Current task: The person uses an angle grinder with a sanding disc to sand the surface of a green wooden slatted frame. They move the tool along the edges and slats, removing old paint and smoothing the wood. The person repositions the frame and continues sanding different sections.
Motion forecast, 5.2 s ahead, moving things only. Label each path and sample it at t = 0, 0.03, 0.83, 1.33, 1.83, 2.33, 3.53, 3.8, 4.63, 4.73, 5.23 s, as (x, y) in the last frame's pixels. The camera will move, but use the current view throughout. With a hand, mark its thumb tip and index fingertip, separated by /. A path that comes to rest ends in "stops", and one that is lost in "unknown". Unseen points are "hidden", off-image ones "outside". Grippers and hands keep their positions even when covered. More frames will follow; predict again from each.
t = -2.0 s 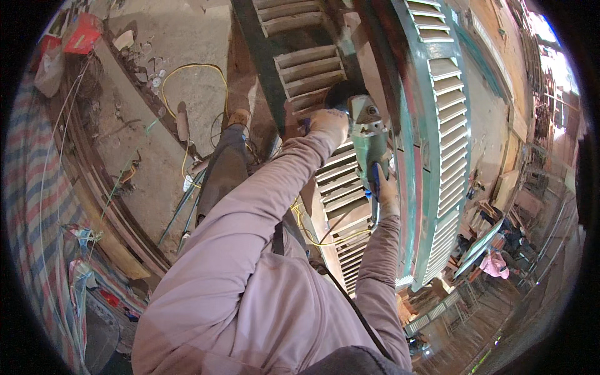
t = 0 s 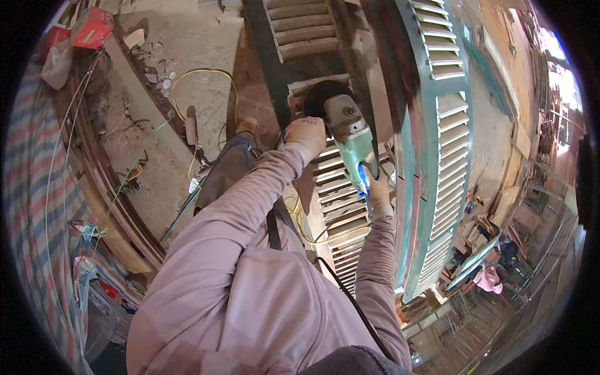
green angle grinder with sanding disc: (352, 137) (354, 136) (319, 123) (359, 114) (347, 112) (352, 103) (345, 102) (371, 115) (356, 138) (357, 152) (355, 218)
left hand: (317, 133)/(312, 131) (320, 131)/(316, 129) (284, 127)/(279, 124) (328, 109)/(324, 106) (309, 107)/(306, 106) (317, 98)/(315, 98) (310, 93)/(307, 92) (342, 99)/(338, 99) (334, 115)/(328, 112) (337, 132)/(331, 128) (351, 196)/(350, 192)
right hand: (362, 169)/(371, 165) (364, 167)/(373, 164) (334, 157)/(353, 151) (371, 145)/(379, 143) (357, 147)/(370, 151) (365, 137)/(375, 135) (355, 137)/(372, 142) (372, 147)/(372, 151) (349, 172)/(347, 175) (347, 185)/(344, 188) (334, 238)/(334, 237)

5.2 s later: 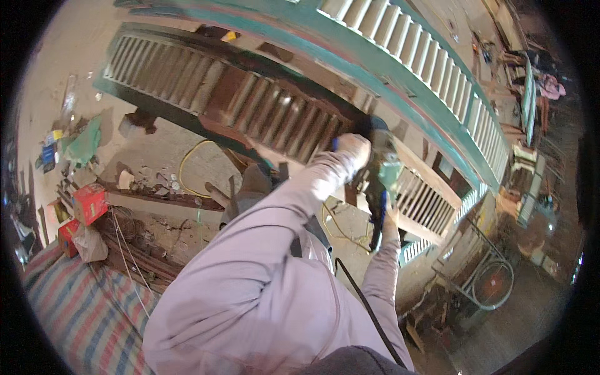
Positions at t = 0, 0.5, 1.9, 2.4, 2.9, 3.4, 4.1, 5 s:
green angle grinder with sanding disc: (382, 165) (356, 129) (275, 88) (307, 103) (263, 76) (284, 82) (358, 144) (369, 146)
left hand: (360, 152)/(357, 149) (327, 122)/(321, 118) (240, 90)/(240, 89) (271, 97)/(269, 99) (230, 84)/(227, 83) (250, 78)/(248, 79) (333, 126)/(330, 124) (343, 132)/(339, 132)
right hand: (380, 196)/(384, 193) (361, 161)/(361, 170) (285, 123)/(302, 130) (319, 141)/(330, 145) (274, 107)/(295, 117) (293, 110)/(309, 123) (354, 173)/(351, 180) (365, 180)/(362, 186)

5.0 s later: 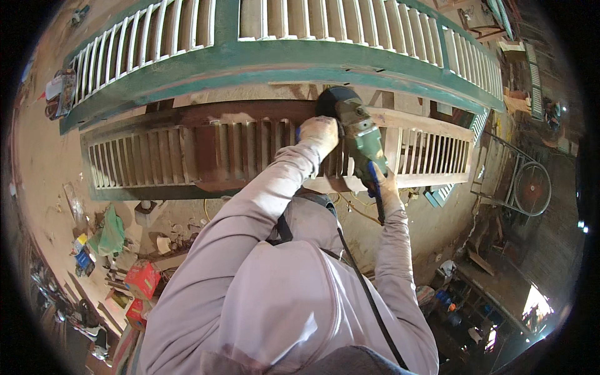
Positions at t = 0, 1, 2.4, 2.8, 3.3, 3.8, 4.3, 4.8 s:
green angle grinder with sanding disc: (361, 130) (329, 120) (299, 118) (366, 128) (383, 137) (295, 130) (376, 128) (378, 136)
left hand: (330, 132)/(326, 132) (296, 123)/(289, 123) (265, 125)/(258, 128) (336, 127)/(331, 127) (356, 130)/(352, 128) (267, 135)/(256, 139) (351, 128)/(343, 126) (350, 133)/(343, 127)
right hand: (371, 164)/(372, 167) (343, 153)/(351, 156) (318, 150)/(335, 151) (376, 162)/(377, 166) (388, 168)/(386, 169) (319, 165)/(340, 157) (386, 160)/(388, 164) (385, 167)/(382, 167)

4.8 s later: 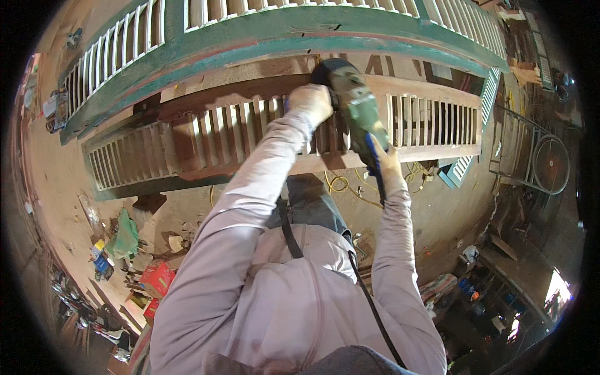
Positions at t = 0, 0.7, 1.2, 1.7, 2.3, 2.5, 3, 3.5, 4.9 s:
green angle grinder with sanding disc: (357, 103) (315, 93) (397, 129) (348, 177) (292, 180) (346, 176) (412, 174) (349, 173) (412, 132)
left hand: (323, 103)/(316, 100) (284, 100)/(274, 101) (371, 126)/(366, 126) (317, 179)/(312, 177) (266, 194)/(263, 189) (316, 182)/(310, 182) (389, 171)/(386, 170) (328, 185)/(315, 180) (387, 132)/(382, 131)
right hand: (370, 137)/(371, 139) (341, 131)/(352, 124) (404, 160)/(401, 165) (358, 211)/(362, 203) (316, 213)/(335, 194) (361, 209)/(375, 198) (417, 200)/(413, 199) (367, 204)/(378, 191) (424, 158)/(421, 156)

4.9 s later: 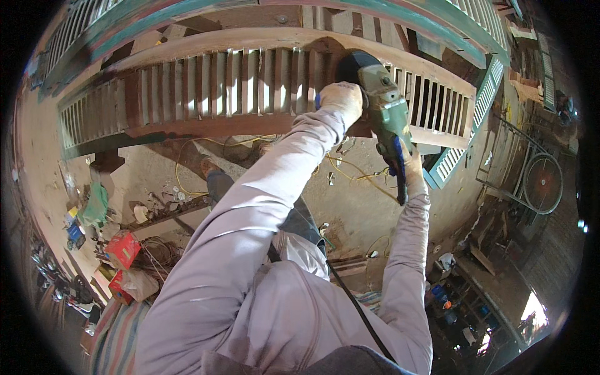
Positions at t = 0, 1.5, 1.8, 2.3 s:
green angle grinder with sanding disc: (385, 106) (377, 147) (376, 124) (353, 158)
left hand: (353, 100)/(347, 100) (345, 142)/(340, 141) (340, 124)/(338, 124) (320, 153)/(316, 152)
right hand: (397, 139)/(395, 139) (385, 182)/(384, 179) (385, 160)/(385, 160) (357, 196)/(359, 194)

